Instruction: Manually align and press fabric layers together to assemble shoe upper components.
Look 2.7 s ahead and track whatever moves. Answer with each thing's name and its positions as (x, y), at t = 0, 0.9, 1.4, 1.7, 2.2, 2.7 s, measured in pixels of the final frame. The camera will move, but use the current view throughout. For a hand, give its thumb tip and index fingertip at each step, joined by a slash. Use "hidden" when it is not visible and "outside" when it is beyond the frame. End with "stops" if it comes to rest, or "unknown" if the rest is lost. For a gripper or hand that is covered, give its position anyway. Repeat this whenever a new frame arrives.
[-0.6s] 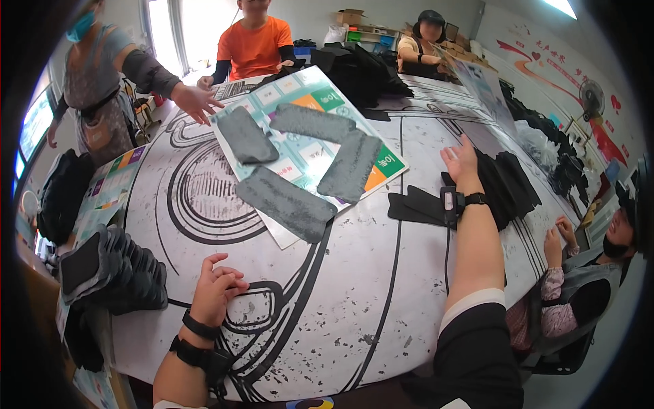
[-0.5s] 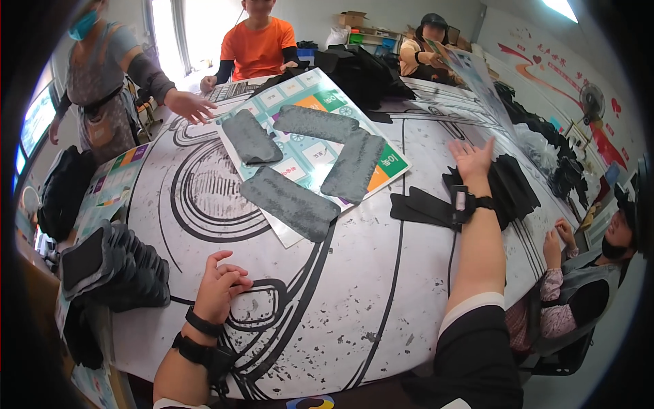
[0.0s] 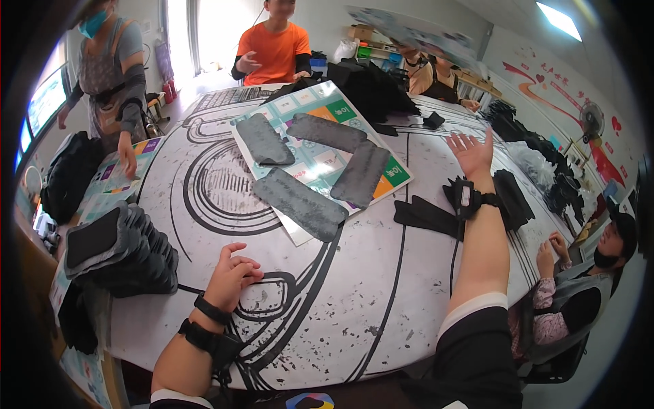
printed board with gray fabric pieces: (318, 156) (318, 156) (319, 157) (320, 154) (299, 154) (315, 161)
left hand: (248, 265)/(243, 248) (259, 265)/(255, 243) (292, 214)/(276, 201) (317, 219)/(310, 204) (304, 230)/(293, 201) (292, 266)/(294, 258)
right hand: (485, 128)/(467, 136) (409, 230)/(410, 215) (376, 207)/(376, 203) (374, 199)/(369, 199) (369, 205)/(368, 190) (371, 217)/(388, 185)

